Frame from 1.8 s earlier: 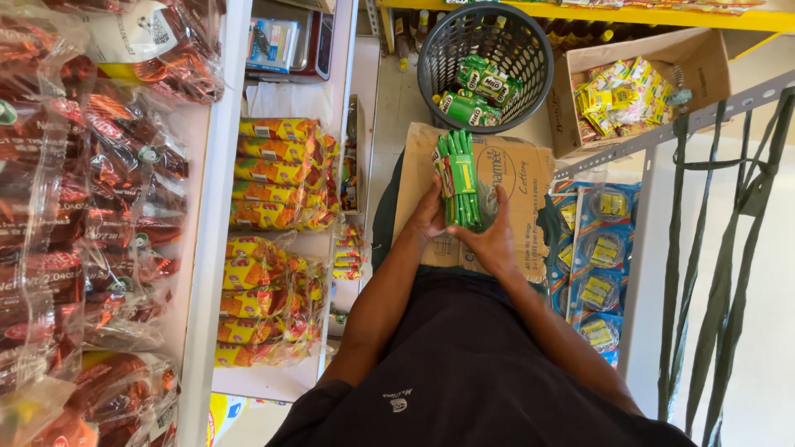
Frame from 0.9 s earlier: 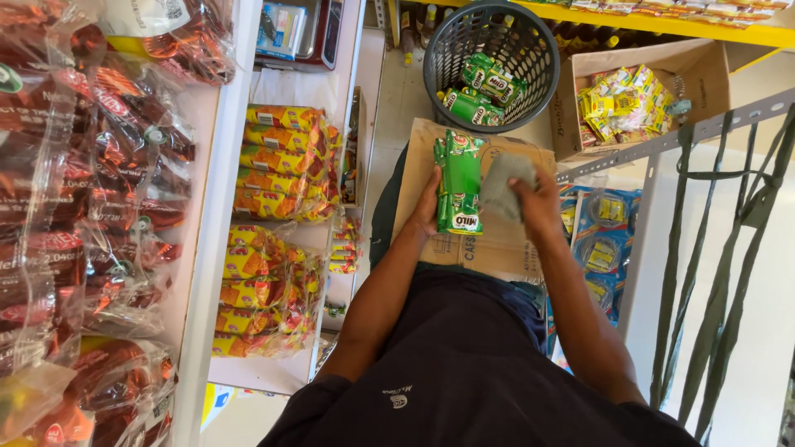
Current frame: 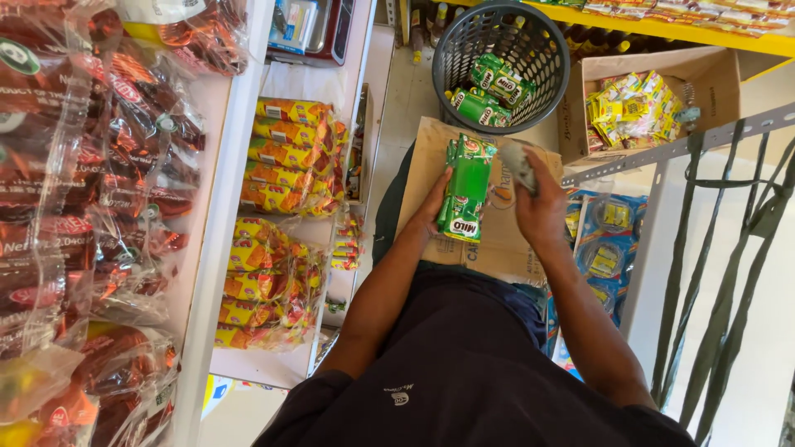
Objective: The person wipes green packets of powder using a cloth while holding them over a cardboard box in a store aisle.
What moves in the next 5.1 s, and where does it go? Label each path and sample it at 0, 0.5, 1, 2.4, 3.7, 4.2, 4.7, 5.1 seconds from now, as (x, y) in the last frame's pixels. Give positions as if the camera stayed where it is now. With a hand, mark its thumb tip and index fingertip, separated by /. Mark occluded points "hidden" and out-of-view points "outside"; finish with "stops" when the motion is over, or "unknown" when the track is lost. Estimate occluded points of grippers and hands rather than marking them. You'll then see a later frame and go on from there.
bundle of green Milo packets: (466, 187) (464, 193) (460, 175) (461, 188) (456, 184) (459, 196) (454, 170) (462, 183)
grey cloth: (518, 165) (484, 140) (463, 191) (468, 184) (480, 186) (471, 165) (459, 202) (514, 208)
left hand: (453, 156)/(484, 179) (457, 169)/(478, 183) (448, 156)/(470, 171) (447, 170)/(463, 174) (442, 170)/(459, 172) (446, 182)/(459, 185) (441, 162)/(462, 165) (437, 167)/(455, 167)
right hand: (519, 180)/(521, 149) (497, 151)/(491, 132) (473, 211)/(461, 184) (479, 194)/(458, 177) (483, 203)/(466, 181) (480, 177)/(459, 160) (476, 218)/(451, 199) (530, 205)/(529, 192)

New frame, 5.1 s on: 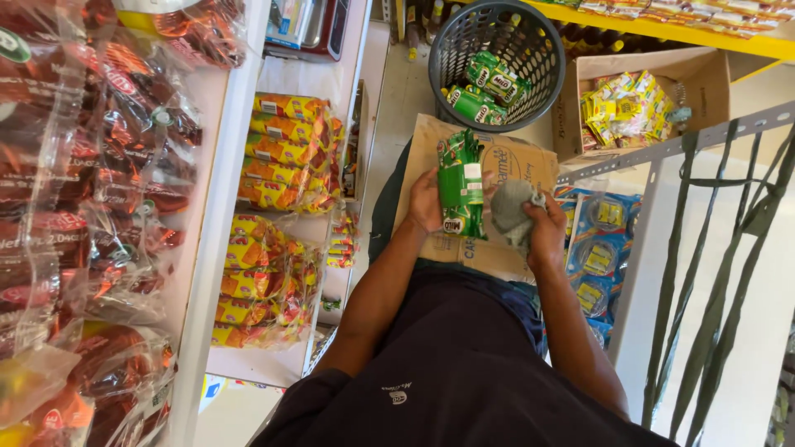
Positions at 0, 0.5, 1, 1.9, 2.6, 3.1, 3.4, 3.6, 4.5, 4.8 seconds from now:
bundle of green Milo packets: (461, 184) (477, 187) (474, 201) (465, 198) (465, 190) (463, 191) (470, 201) (475, 202) (472, 189) (474, 196)
grey cloth: (513, 209) (512, 209) (532, 149) (475, 170) (453, 233) (461, 194) (482, 162) (516, 138) (463, 218) (475, 187)
left hand: (437, 167)/(454, 167) (458, 183)/(470, 165) (469, 206)/(481, 199) (455, 191)/(473, 183) (451, 175)/(464, 179) (457, 176)/(472, 179) (461, 181)/(473, 185) (465, 184)/(476, 187) (460, 172)/(472, 175) (465, 178)/(469, 175)
right hand: (529, 207)/(527, 193) (514, 212)/(518, 190) (544, 153)/(537, 131) (483, 188)/(468, 163) (466, 246)/(448, 225) (466, 221)/(453, 188) (483, 179)/(471, 155) (520, 152)/(529, 123) (477, 229)/(472, 199) (480, 201)/(479, 172)

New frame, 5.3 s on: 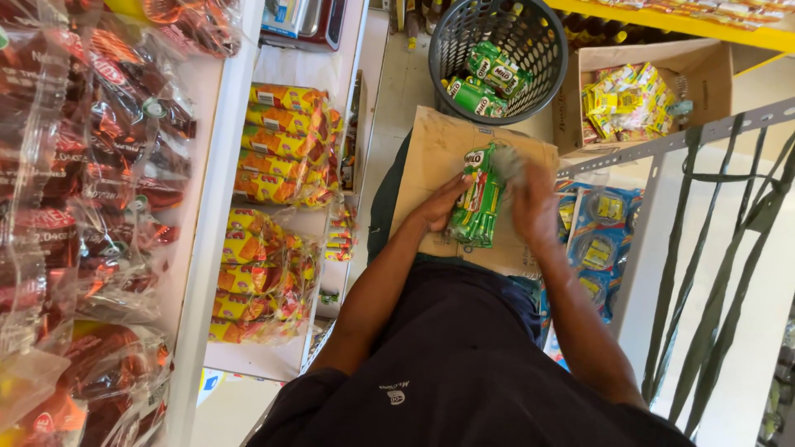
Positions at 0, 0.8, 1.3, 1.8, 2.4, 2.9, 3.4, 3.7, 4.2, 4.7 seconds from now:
bundle of green Milo packets: (478, 195) (484, 190) (476, 191) (474, 188) (472, 182) (471, 180) (472, 192) (472, 200) (474, 196) (465, 185)
grey cloth: (507, 168) (466, 232) (470, 187) (463, 185) (439, 236) (456, 228) (500, 143) (495, 156) (513, 144) (486, 213)
left hand: (472, 175)/(476, 169) (473, 175)/(478, 168) (462, 175)/(478, 182) (463, 174)/(478, 184) (464, 162)/(471, 163) (457, 159)/(474, 172) (465, 178)/(480, 177) (469, 178)/(481, 182) (465, 178)/(477, 186) (457, 168)/(475, 173)
right hand: (518, 181)/(521, 160) (474, 242)/(464, 229) (479, 199)/(466, 183) (471, 204)/(456, 183) (451, 253)/(436, 234) (456, 234)/(441, 214) (500, 156)/(493, 133) (499, 170)/(487, 147) (511, 162)/(506, 138) (485, 214)/(477, 194)

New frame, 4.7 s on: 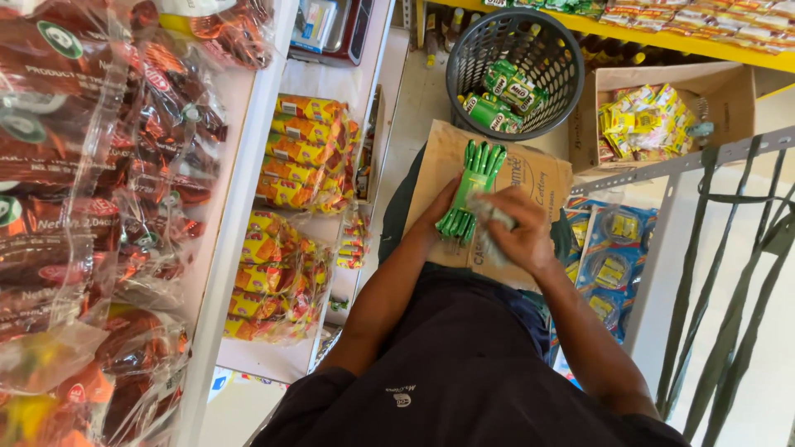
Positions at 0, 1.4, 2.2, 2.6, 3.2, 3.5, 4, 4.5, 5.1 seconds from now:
bundle of green Milo packets: (470, 191) (490, 206) (494, 203) (498, 196) (501, 189) (513, 195) (517, 208) (492, 189) (486, 187)
grey cloth: (488, 217) (503, 155) (518, 178) (507, 180) (529, 178) (510, 194) (536, 184) (584, 179) (517, 220)
left hand: (461, 174)/(479, 179) (496, 229)/(495, 196) (501, 225)/(494, 201) (504, 220)/(498, 187) (499, 213)/(497, 172) (507, 221)/(509, 183) (494, 221)/(512, 182) (498, 217)/(493, 179) (485, 193)/(479, 176)
right hand: (487, 219)/(479, 199) (515, 166)/(498, 150) (531, 192)/(515, 175) (522, 192)/(501, 175) (553, 189)/(526, 175) (538, 199)/(511, 188) (564, 187)/(533, 176) (595, 177)/(585, 158) (524, 228)/(512, 210)

